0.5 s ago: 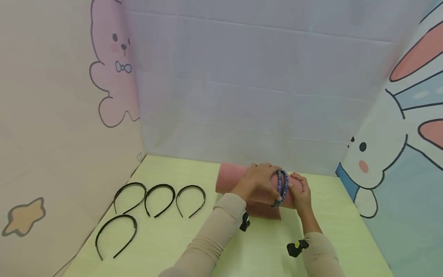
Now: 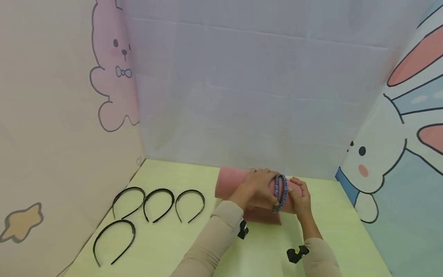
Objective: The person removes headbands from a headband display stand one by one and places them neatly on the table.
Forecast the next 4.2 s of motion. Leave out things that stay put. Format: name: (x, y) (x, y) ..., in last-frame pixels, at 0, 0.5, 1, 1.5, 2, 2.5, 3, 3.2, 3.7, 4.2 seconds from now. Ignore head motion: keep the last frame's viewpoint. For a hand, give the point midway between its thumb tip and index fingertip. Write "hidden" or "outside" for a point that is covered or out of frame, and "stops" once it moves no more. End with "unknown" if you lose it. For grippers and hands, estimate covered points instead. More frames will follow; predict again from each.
blue beaded black headband: (276, 192) (268, 190) (260, 189) (252, 188) (245, 187) (237, 185) (235, 184) (233, 184) (227, 183) (224, 181)
left hand: (278, 188) (269, 186) (262, 185) (255, 184) (247, 182) (239, 180) (237, 181) (236, 181) (229, 178) (225, 178)

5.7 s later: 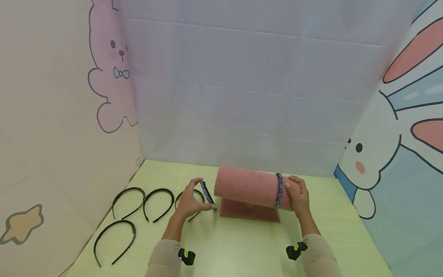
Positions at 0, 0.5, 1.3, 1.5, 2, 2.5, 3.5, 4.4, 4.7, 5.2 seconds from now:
blue beaded black headband: (208, 195) (204, 205) (187, 219) (181, 223) (170, 229) (162, 232) (156, 242) (155, 237) stops
left hand: (207, 192) (203, 199) (188, 212) (182, 214) (172, 218) (161, 222) (156, 233) (158, 227) (158, 227) (161, 221)

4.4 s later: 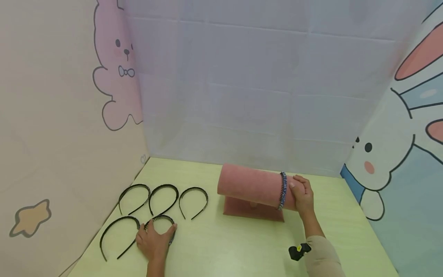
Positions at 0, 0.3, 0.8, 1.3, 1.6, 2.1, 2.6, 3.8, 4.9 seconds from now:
left hand: (162, 224) (162, 224) (164, 219) (178, 209) (186, 203) (202, 195) (226, 189) (263, 185) (284, 182)

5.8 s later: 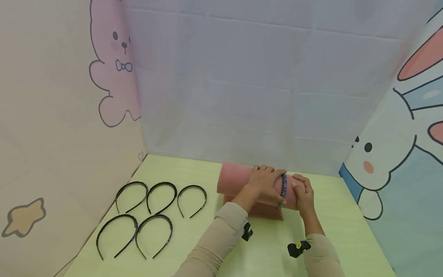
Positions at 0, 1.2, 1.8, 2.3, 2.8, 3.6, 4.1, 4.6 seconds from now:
blue beaded black headband: (284, 189) (265, 186) (257, 186) (251, 185) (246, 183) (236, 181) (232, 179) (227, 178)
left hand: (285, 186) (267, 183) (260, 182) (254, 181) (249, 178) (238, 177) (233, 176) (228, 174)

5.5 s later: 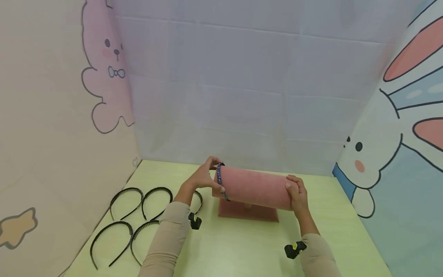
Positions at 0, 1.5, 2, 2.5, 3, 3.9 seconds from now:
blue beaded black headband: (220, 181) (207, 198) (201, 207) (191, 219) (186, 232) (187, 244)
left hand: (220, 174) (206, 191) (202, 198) (193, 207) (189, 218) (191, 231)

